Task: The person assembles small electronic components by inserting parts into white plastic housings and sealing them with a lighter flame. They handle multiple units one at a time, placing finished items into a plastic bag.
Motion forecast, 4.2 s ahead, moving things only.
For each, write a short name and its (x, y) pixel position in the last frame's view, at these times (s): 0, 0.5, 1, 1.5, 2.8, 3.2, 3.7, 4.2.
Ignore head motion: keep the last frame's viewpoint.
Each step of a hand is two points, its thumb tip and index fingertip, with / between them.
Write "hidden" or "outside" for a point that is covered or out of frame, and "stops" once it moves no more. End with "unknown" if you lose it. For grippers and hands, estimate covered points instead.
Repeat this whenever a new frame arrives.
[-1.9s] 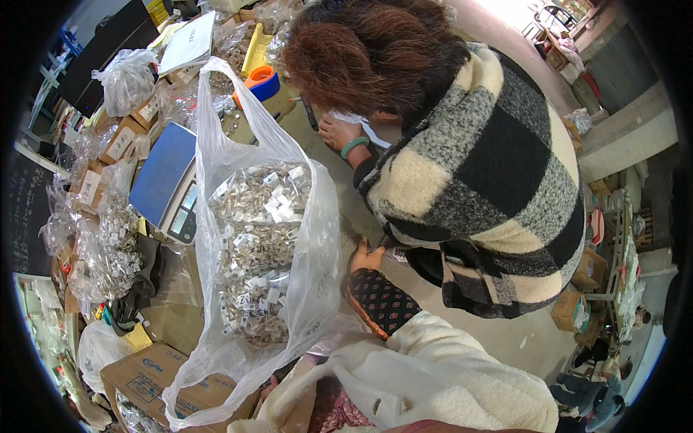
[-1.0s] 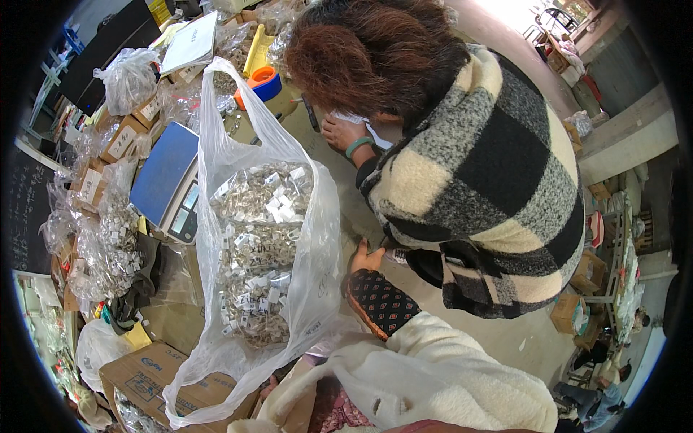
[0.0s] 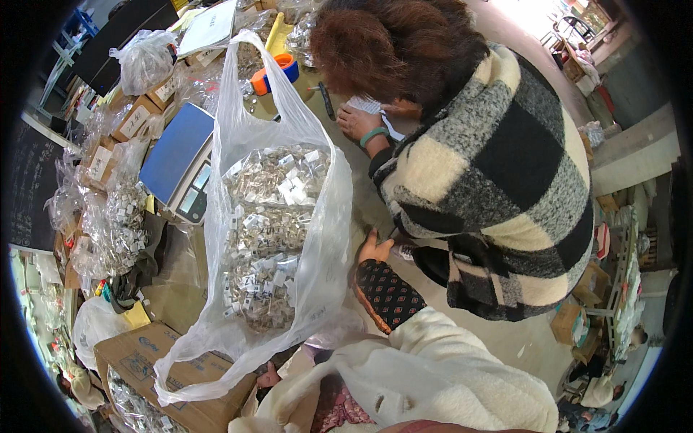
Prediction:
left hand: (268, 363)/(278, 377) (270, 359)/(279, 381) (271, 358)/(281, 380) (271, 358)/(281, 381) (295, 336)/(303, 345) (300, 408)/(309, 411) (305, 426)/(312, 427) (335, 429)/(336, 429)
right hand: (372, 229)/(385, 236) (372, 226)/(385, 236) (373, 223)/(385, 235) (373, 227)/(388, 230) (373, 213)/(387, 206) (367, 335)/(374, 322) (372, 364)/(378, 353) (393, 337)/(395, 328)

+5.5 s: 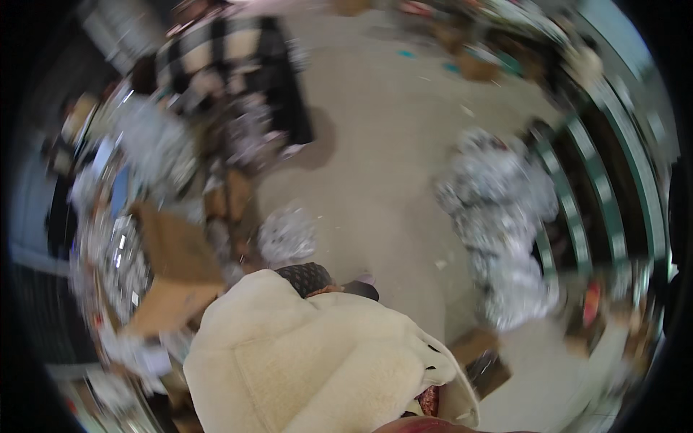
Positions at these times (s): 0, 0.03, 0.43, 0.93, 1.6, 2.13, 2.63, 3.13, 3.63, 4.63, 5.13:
left hand: (341, 291)/(341, 282) (335, 293)/(333, 283) (256, 229)/(244, 227) (303, 188)/(296, 174) (440, 344)/(440, 338) (516, 394)/(515, 393) (537, 385)/(535, 385) (591, 352)/(588, 353) (602, 348)/(600, 349) (620, 316)/(618, 316) (645, 286)/(645, 285)
right hand: (439, 333)/(441, 329) (444, 324)/(446, 319) (386, 270)/(385, 262) (406, 352)/(406, 352) outside outside outside (553, 429)/(550, 430) (604, 381)/(602, 382) (645, 290)/(645, 288) (649, 246)/(650, 243)

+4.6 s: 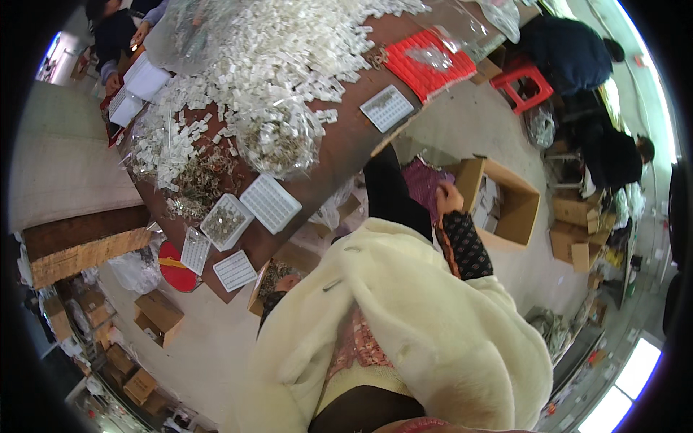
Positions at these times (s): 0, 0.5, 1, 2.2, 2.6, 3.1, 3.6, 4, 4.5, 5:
white hinged plastic housing: hidden (326, 121) (326, 121) (326, 121) (326, 121) (322, 123) (378, 122) (373, 136) stops
coiled LED wire with small circuit board: hidden (382, 64) (379, 52) (396, 131) (388, 123) (392, 114) (381, 133) (384, 136) stops
left hand: (297, 275)/(298, 273) (359, 200)/(365, 194) (368, 173)/(372, 167) (395, 136)/(390, 129) (378, 129)/(372, 120) (329, 125)/(321, 124) (385, 136)/(375, 129) (382, 146)/(374, 140) stops
right hand: (438, 187)/(439, 181) (392, 65)/(389, 57) (383, 46)/(381, 41) (406, 129)/(404, 123) (396, 120)/(394, 116) (398, 114)/(395, 109) (392, 129)/(387, 126) (394, 132)/(391, 129) (396, 140)/(389, 135) (396, 143)/(391, 137)

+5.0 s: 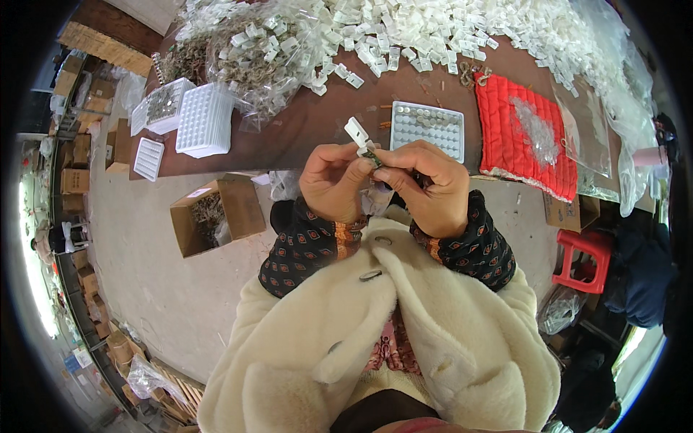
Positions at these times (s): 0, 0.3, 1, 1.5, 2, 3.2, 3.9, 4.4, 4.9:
white hinged plastic housing: (358, 135) (359, 135) (361, 134) (358, 139) (356, 143) (377, 139) (388, 133) stops
coiled LED wire with small circuit board: (371, 159) (369, 159) (367, 154) (368, 178) (370, 191) (398, 184) (392, 182) stops
left hand: (363, 162)/(351, 148) (360, 163)/(352, 151) (364, 159)/(362, 137) (365, 167)/(353, 150) (364, 167)/(348, 155) (371, 156)/(371, 146) (382, 155)/(381, 142) (376, 152)/(377, 142) (376, 150)/(377, 141)
right hand: (384, 175)/(380, 157) (382, 177)/(376, 159) (387, 163)/(380, 150) (382, 173)/(374, 156) (390, 169)/(397, 161) (439, 124)/(434, 113) (411, 153)/(404, 142) (411, 150)/(403, 135) (421, 133)/(417, 122)

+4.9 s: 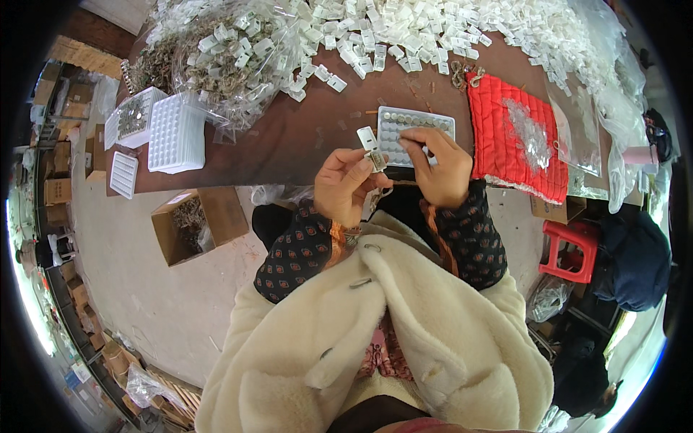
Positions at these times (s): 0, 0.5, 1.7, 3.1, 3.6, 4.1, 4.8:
white hinged plastic housing: (371, 147) (368, 151) (375, 177) (413, 175) (407, 181) (310, 135) hidden
coiled LED wire with small circuit board: (379, 193) (372, 209) (384, 226) (405, 213) (398, 213) hidden hidden
left hand: (362, 162)/(362, 152) (356, 172)/(358, 162) (356, 174)/(385, 161) (396, 174)/(403, 164) (395, 179)/(395, 170) (302, 134)/(308, 113) (336, 135)/(348, 132)
right hand: (410, 141)/(406, 130) (388, 186)/(384, 168) (388, 188)/(385, 182) (435, 174)/(434, 169) (425, 176)/(422, 170) (346, 86)/(350, 71) (381, 150)/(368, 133)

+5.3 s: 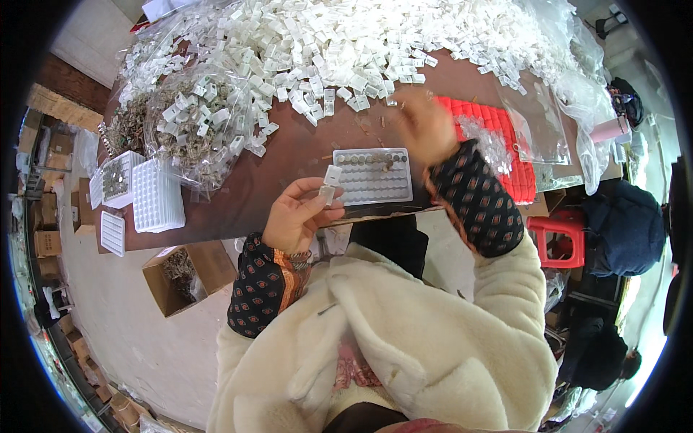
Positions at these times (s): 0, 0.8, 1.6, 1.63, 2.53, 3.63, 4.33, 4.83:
white hinged plastic housing: (329, 184) (319, 184) (320, 185) (320, 185) (278, 143) (261, 160) (266, 176) (252, 179)
tangled bunch of LED wires: (414, 94) (424, 79) (405, 90) (403, 92) (291, 143) (297, 161) (294, 184) (291, 183)
left hand: (321, 195)/(323, 180) (309, 195)/(316, 182) (310, 197)/(316, 184) (310, 197)/(316, 184) (290, 159)/(281, 145) (278, 168)/(275, 154) (280, 187)/(280, 173) (271, 184)/(268, 175)
right hand: (391, 115)/(390, 101) (424, 74)/(424, 70) (409, 78)/(410, 76) (409, 77)/(410, 75) (308, 113)/(308, 107) (320, 152)/(310, 120) (314, 171)/(298, 131) (327, 166)/(310, 122)

